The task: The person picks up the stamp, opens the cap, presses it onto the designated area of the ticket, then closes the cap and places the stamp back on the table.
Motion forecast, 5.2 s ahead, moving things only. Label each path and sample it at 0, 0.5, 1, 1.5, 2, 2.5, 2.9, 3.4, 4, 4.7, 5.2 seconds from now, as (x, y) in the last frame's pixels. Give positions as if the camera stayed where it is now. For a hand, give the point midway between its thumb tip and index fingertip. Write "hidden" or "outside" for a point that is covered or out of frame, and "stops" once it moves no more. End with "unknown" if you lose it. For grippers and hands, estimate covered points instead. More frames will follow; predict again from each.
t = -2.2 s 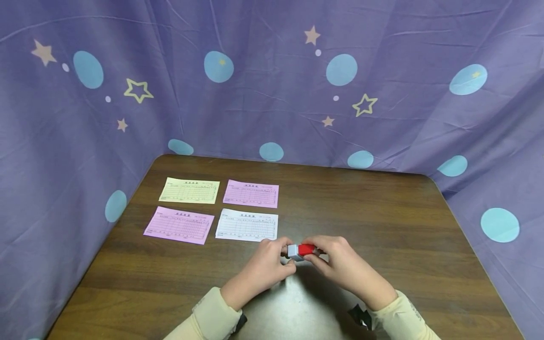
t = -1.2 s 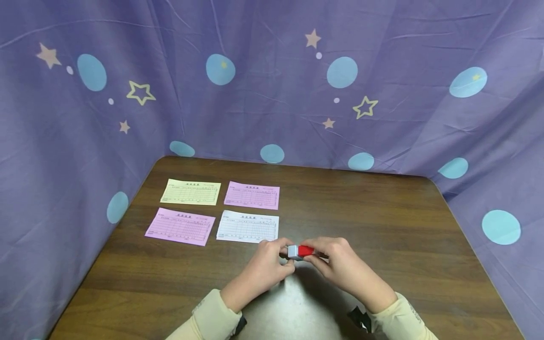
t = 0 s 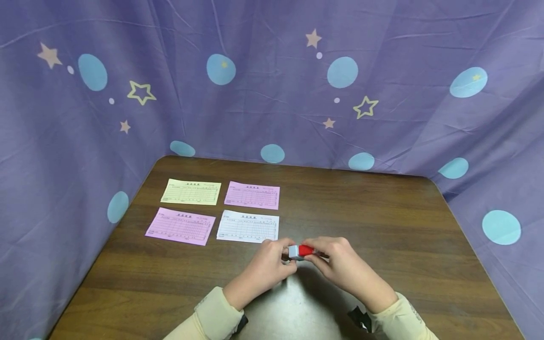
red and grey stamp: (303, 251) (303, 251) (303, 251) (304, 250) (304, 251) (306, 252) (309, 254) (315, 249) stops
small grey stamp cap: (289, 252) (289, 252) (289, 253) (288, 251) (289, 253) (289, 258) (291, 263) (295, 270) (294, 277) (294, 279) (293, 283)
left hand: (289, 257) (289, 257) (289, 258) (288, 256) (289, 258) (287, 265) (288, 267) (288, 273) (288, 278) (287, 281) (280, 280)
right hand: (297, 251) (297, 253) (297, 253) (298, 252) (297, 253) (300, 253) (304, 255) (310, 249) stops

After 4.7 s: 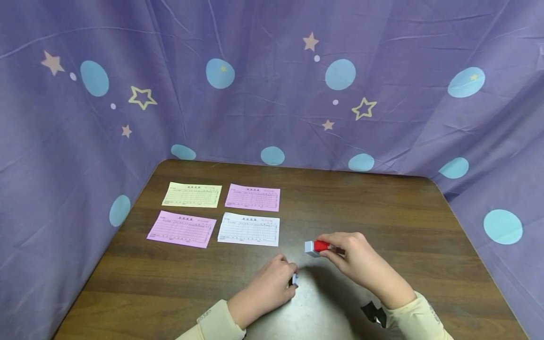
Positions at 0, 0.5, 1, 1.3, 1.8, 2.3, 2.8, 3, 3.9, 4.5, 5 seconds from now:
red and grey stamp: (318, 246) (318, 246) (318, 246) (319, 245) (320, 244) (324, 241) stops
white paper ticket: (249, 230) (249, 230) (249, 230) (249, 230) (249, 230) (249, 230) (249, 230) (249, 230) (249, 229) (255, 230) (264, 235)
left hand: (288, 283) (281, 281) (279, 282) (278, 281) (279, 280) (279, 271) (257, 253) (247, 250) (234, 252) (240, 255) (248, 260)
right hand: (313, 248) (313, 248) (314, 247) (314, 247) (316, 248) (318, 244) (318, 241) stops

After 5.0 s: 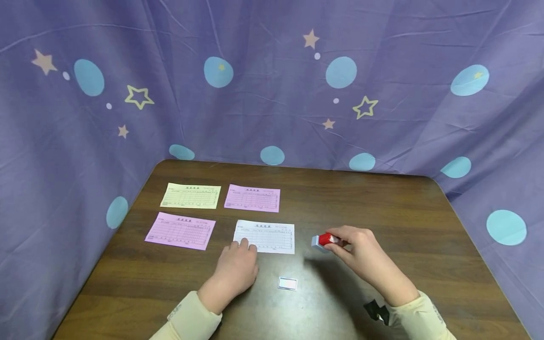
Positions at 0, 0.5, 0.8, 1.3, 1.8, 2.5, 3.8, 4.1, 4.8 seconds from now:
red and grey stamp: (324, 240) (324, 240) (323, 242) (321, 243) (320, 243) (317, 249) (312, 251) stops
white paper ticket: (264, 237) (269, 238) (270, 239) (275, 242) (280, 244) (286, 248) (292, 252) stops
left hand: (248, 262) (250, 263) (252, 263) (255, 266) (259, 269) (267, 273) (272, 276) stops
right hand: (319, 241) (319, 239) (319, 242) (317, 246) (315, 245) (312, 247) (306, 252) stops

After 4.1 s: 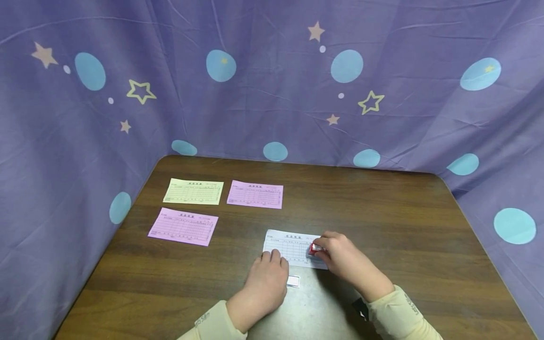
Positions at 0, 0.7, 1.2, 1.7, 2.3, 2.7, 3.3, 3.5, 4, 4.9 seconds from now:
red and grey stamp: (314, 249) (313, 249) (312, 249) (313, 249) (312, 250) (312, 250) (319, 243) (331, 237) (342, 239) (350, 256)
white paper ticket: (295, 249) (295, 249) (295, 249) (295, 249) (295, 249) (295, 249) (296, 247) (297, 245) (305, 241) (318, 234)
left hand: (275, 272) (276, 274) (276, 275) (276, 274) (276, 274) (276, 275) (273, 273) (275, 271) (283, 267) (297, 259)
right hand: (309, 251) (309, 253) (311, 254) (310, 253) (309, 253) (310, 254) (314, 244) (326, 238) (338, 240) (344, 257)

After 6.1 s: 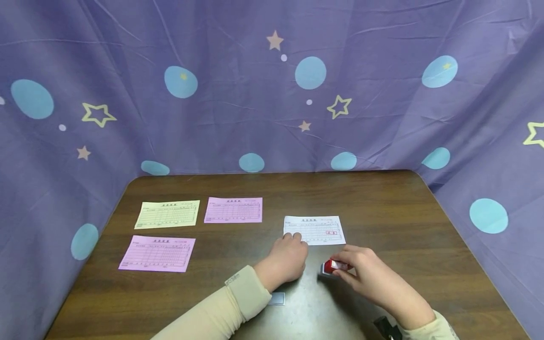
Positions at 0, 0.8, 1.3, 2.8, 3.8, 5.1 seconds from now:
white paper ticket: (314, 230) (320, 223) (322, 219) (328, 209) stops
left hand: (293, 257) (301, 248) (303, 243) (311, 234) (311, 232) (294, 251)

